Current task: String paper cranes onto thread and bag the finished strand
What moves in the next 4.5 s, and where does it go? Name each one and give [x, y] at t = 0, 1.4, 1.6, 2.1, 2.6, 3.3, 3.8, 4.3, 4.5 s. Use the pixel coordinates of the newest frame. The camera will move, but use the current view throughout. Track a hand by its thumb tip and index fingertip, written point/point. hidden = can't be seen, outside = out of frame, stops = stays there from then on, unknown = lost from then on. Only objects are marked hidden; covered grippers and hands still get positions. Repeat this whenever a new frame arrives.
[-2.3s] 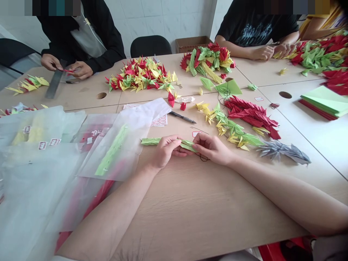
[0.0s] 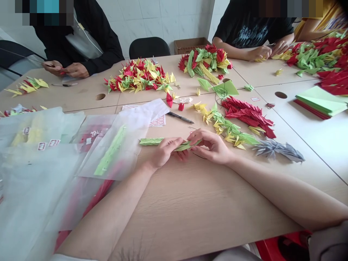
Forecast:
green paper crane: [185, 146] [189, 143] [188, 144] [190, 144] [191, 144] [189, 145] [187, 148] [187, 150] [192, 145]
left hand: [185, 139]/[190, 150] [191, 146]/[189, 150] [192, 148]/[189, 151] [192, 149]/[190, 151] [194, 153]/[191, 154] [190, 145]/[188, 149] [186, 145]/[187, 149] [187, 146]/[189, 152] [193, 151]/[191, 152]

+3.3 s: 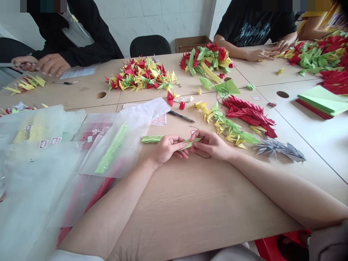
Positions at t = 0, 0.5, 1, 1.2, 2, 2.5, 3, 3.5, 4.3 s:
strand of green paper cranes on thread: [160, 140] [160, 139] [161, 139] [162, 140] [161, 140] [153, 137] [159, 139] stops
left hand: [190, 144]/[188, 148] [187, 144]/[188, 148] [187, 145]/[190, 150] [194, 150]/[191, 151] [182, 137]/[189, 142] [170, 130]/[179, 137] [186, 138]/[189, 146] [190, 144]/[187, 150] [193, 148]/[189, 149]
right hand: [193, 144]/[193, 142] [191, 150]/[190, 147] [191, 146]/[193, 146] [191, 145]/[192, 142] [196, 146]/[192, 149] [197, 142]/[195, 144] [195, 148]/[192, 148] [190, 152]/[189, 149] [190, 145]/[193, 145]

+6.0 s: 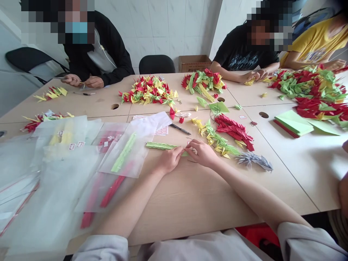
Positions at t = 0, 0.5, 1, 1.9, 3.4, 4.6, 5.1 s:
left hand: [182, 152]/[183, 156] [185, 149]/[180, 148] [183, 154]/[183, 158] [183, 155]/[183, 158] [181, 153]/[179, 158] [187, 161]/[188, 165] [181, 154]/[182, 159]
right hand: [188, 149]/[187, 151] [187, 150]/[191, 152] [183, 154]/[186, 155] [183, 154]/[182, 147] [182, 155]/[185, 155] [183, 155]/[185, 160] [185, 151]/[185, 152]

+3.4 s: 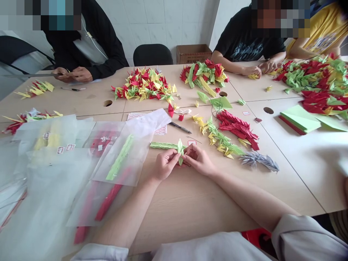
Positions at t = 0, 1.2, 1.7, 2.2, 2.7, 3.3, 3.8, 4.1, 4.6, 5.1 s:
green paper crane: [181, 152] [187, 153] [180, 152] [182, 159] [185, 163] [184, 164] [184, 157] stops
left hand: [181, 155]/[179, 160] [188, 164]/[189, 167] [181, 157]/[182, 161] [182, 156]/[184, 161] [184, 158]/[181, 169] [187, 163]/[183, 170] [180, 156]/[178, 165] [180, 156]/[178, 164] [182, 157]/[179, 166] [188, 163]/[181, 170]
right hand: [183, 157]/[186, 156] [184, 158]/[186, 163] [186, 153]/[186, 154] [186, 157]/[177, 154] [185, 155]/[190, 163] [185, 155]/[193, 162] [183, 162]/[188, 163] stops

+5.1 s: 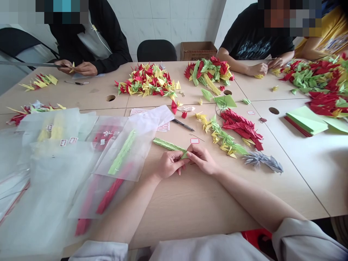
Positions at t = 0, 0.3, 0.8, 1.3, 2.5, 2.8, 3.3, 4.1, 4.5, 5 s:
left hand: [191, 160]/[183, 167] [187, 154]/[184, 165] [182, 151]/[177, 159] [184, 152]/[181, 155] [183, 149]/[184, 154] [183, 150]/[183, 157] [185, 151]/[185, 155] [186, 152]/[184, 156] [189, 157]/[185, 157] [186, 154]/[185, 159]
right hand: [188, 154]/[190, 158] [189, 152]/[191, 156] [185, 159]/[183, 152] [187, 155]/[189, 153] [189, 153]/[190, 150] [188, 156]/[190, 152] [188, 153]/[188, 153] stops

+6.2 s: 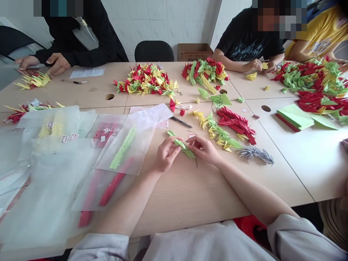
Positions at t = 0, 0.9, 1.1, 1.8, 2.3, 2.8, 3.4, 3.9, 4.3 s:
strand of green paper cranes on thread: [181, 145] [181, 146] [180, 146] [180, 144] [181, 144] [176, 146] [185, 151] [184, 148] [184, 147]
green paper crane: [180, 144] [181, 144] [188, 149] [187, 151] [189, 152] [187, 147] [200, 136] [196, 137] [194, 139]
left hand: [181, 147]/[184, 143] [183, 150]/[183, 138] [186, 152]/[188, 140] [188, 152]/[190, 149] [188, 153]/[191, 151] [188, 154]/[188, 147] [183, 152]/[183, 149] [182, 151]/[182, 146] [181, 151]/[182, 145]
right hand: [189, 145]/[188, 144] [213, 125]/[213, 131] [193, 144]/[193, 144] [199, 149]/[198, 151] [198, 147]/[198, 149] [192, 147]/[194, 148] [200, 139]/[207, 142] [198, 139]/[202, 141] [195, 140]/[199, 144]

